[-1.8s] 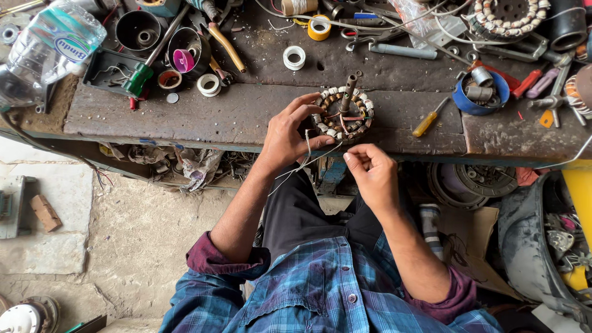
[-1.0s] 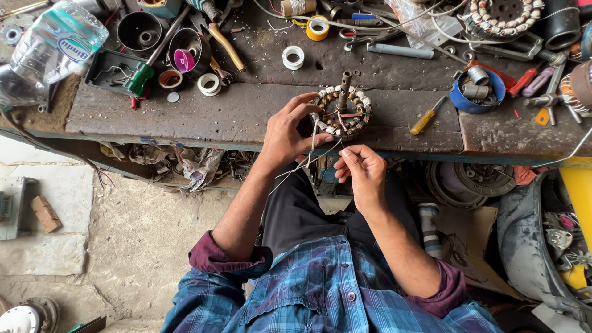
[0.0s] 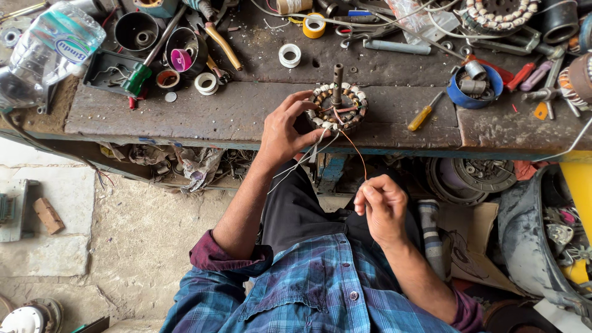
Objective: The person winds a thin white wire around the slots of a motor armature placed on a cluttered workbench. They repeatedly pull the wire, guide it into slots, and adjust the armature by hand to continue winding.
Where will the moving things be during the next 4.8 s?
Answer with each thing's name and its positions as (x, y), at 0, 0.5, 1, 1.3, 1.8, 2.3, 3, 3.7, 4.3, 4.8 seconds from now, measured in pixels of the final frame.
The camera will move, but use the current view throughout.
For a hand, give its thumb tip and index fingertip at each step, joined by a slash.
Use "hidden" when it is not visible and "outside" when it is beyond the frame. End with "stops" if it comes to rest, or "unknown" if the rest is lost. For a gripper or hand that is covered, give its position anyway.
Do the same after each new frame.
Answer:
thin white wire: (303, 160) (344, 146) (318, 155) (325, 155) (325, 155) (330, 152) (383, 149) (346, 153) (342, 160) (407, 161)
left hand: (329, 134)/(315, 108) (341, 137)/(325, 106) (336, 81)/(322, 65) (338, 76)/(334, 95) (349, 88)/(348, 99) (332, 82)/(341, 75) (240, 45)/(245, 11) (324, 129)/(279, 15) (319, 142)/(267, 44) (323, 101)/(288, 30)
right hand: (368, 188)/(364, 192) (376, 204)/(374, 212) (394, 211)/(392, 215) (376, 200)/(378, 199) (355, 141)/(356, 135) (376, 159)/(374, 171) (531, 279)/(531, 278) (385, 167)/(391, 152) (379, 151)/(379, 147) (469, 223)/(468, 219)

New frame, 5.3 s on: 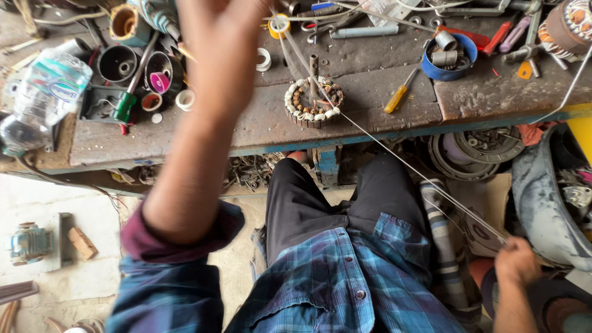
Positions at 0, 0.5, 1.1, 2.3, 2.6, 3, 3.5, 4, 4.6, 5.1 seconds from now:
motor armature with shaft: (314, 101) (314, 101) (314, 101) (295, 98) (293, 100) (295, 99) (295, 97) (291, 87) stops
thin white wire: (407, 164) (385, 184) (320, 110) (357, 158) (320, 135) (328, 144) (334, 143) (337, 141) (337, 143) (341, 143)
left hand: outside (332, 29)/outside (289, 29)/outside (313, 114)/(310, 96) (312, 127)/(313, 103) (310, 129)/(307, 107) (312, 127)/(310, 110) (308, 118)/(307, 103) (309, 119)/(303, 108) (312, 121)/(308, 115)
right hand: (508, 237)/(507, 237) (487, 228)/(498, 228) (338, 141)/(333, 133) (391, 163)/(397, 155) (325, 150)/(325, 129) (337, 162)/(329, 164) (344, 161)/(336, 162) (350, 160)/(342, 161) (350, 166)/(342, 166) (358, 168)/(351, 167)

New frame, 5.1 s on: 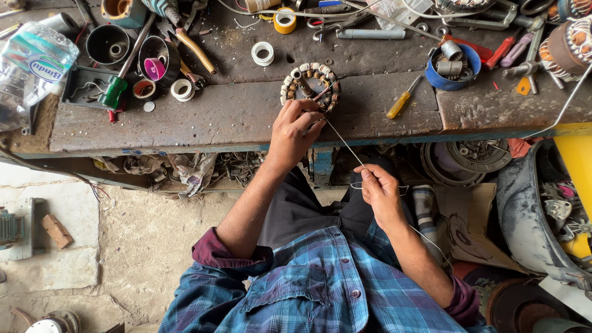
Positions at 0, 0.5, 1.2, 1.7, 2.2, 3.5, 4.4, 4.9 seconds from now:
thin white wire: (348, 148) (345, 154) (345, 161) (339, 163) (334, 161) (328, 150) (295, 163) (292, 174)
left hand: (323, 123)/(320, 117) (321, 124)/(318, 120) (324, 128)/(320, 116) (320, 129)/(317, 117) (323, 159)/(316, 155) (318, 180)/(315, 179) (199, 151)/(197, 149) (359, 221)/(359, 191)
right hand: (363, 173)/(355, 172) (360, 179)/(364, 195) (359, 191)/(371, 207) (353, 201)/(372, 212) (345, 211)/(333, 206) (353, 189)/(351, 191) (414, 196)/(419, 202) (362, 221)/(364, 223)

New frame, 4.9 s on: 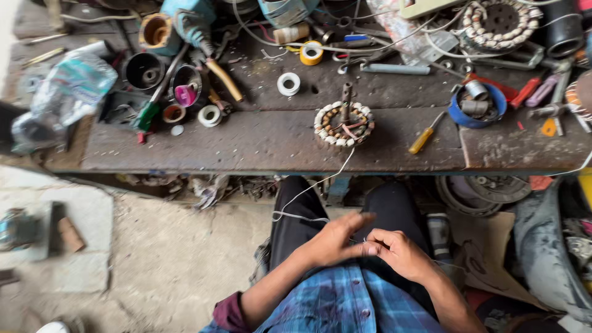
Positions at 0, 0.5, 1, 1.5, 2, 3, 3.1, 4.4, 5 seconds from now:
thin white wire: (301, 194) (359, 223) (308, 195) (303, 203) (295, 207) (306, 220) (307, 222) (318, 193) (313, 189)
left hand: (371, 252)/(370, 220) (317, 221)/(311, 192) (262, 181)/(263, 193) (360, 232)/(357, 208) (347, 211)/(347, 212) (327, 127)/(301, 109) (328, 125)/(305, 108) (330, 133)/(315, 107) (330, 132)/(315, 106)
right hand: (370, 247)/(373, 248) (414, 233)/(411, 234) (443, 243)/(438, 249) (378, 236)/(371, 238) (359, 212)/(357, 195) (386, 156)/(387, 153) (384, 148)/(384, 145) (346, 147)/(344, 141) (348, 154)/(343, 139)

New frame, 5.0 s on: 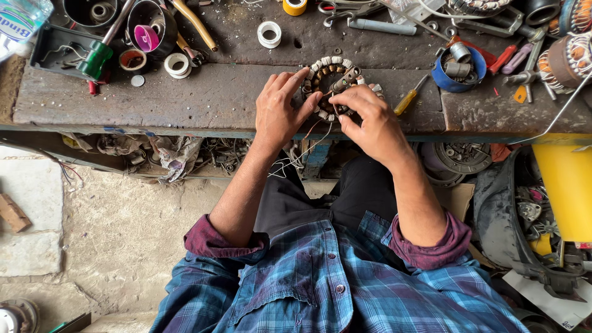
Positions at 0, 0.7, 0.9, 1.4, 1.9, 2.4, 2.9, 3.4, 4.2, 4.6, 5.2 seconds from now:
thin white wire: (301, 155) (301, 152) (302, 152) (310, 151) (311, 151) (313, 151) (327, 126) (332, 129) (334, 123) (332, 127) (337, 122)
left hand: (320, 95)/(306, 67) (318, 96)/(305, 69) (319, 95)/(305, 68) (320, 95)/(306, 68) (319, 95)/(307, 69) (314, 96)/(301, 82) (333, 128)/(318, 135) (327, 125)/(326, 125) (318, 126)/(313, 133) (333, 134)/(326, 133) (337, 129)/(331, 131)
right hand: (338, 119)/(333, 102) (341, 107)/(337, 98) (337, 106)/(333, 97) (335, 102)/(334, 99) (335, 105)/(333, 99) (338, 109)/(336, 103) (342, 106)/(339, 103) (341, 105)/(340, 102) (343, 102)/(342, 102) (340, 100)/(339, 101) (335, 105)/(337, 96)

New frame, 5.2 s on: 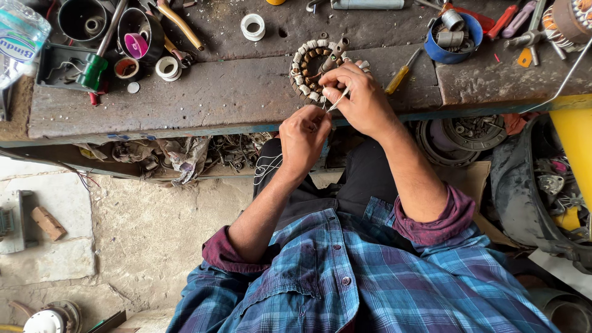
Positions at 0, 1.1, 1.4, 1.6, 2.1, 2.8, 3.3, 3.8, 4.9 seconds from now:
thin white wire: (327, 108) (315, 112) (313, 113) (310, 119) (315, 102) (307, 95) (305, 123) (301, 140) (317, 136)
left hand: (328, 115)/(322, 118) (323, 136)/(315, 144) (323, 142)/(317, 147) (328, 153)/(321, 155) (312, 113)/(310, 113) (309, 104)/(309, 108) (289, 102)/(291, 106) (291, 59)/(288, 59) (321, 46)/(312, 62)
right hand: (324, 91)/(325, 82) (331, 104)/(326, 99) (330, 111)/(327, 107) (329, 101)/(322, 110) (320, 111)/(316, 117) (315, 101)/(312, 110) (321, 102)/(322, 111) (333, 118)/(332, 126) (360, 177)/(358, 185)

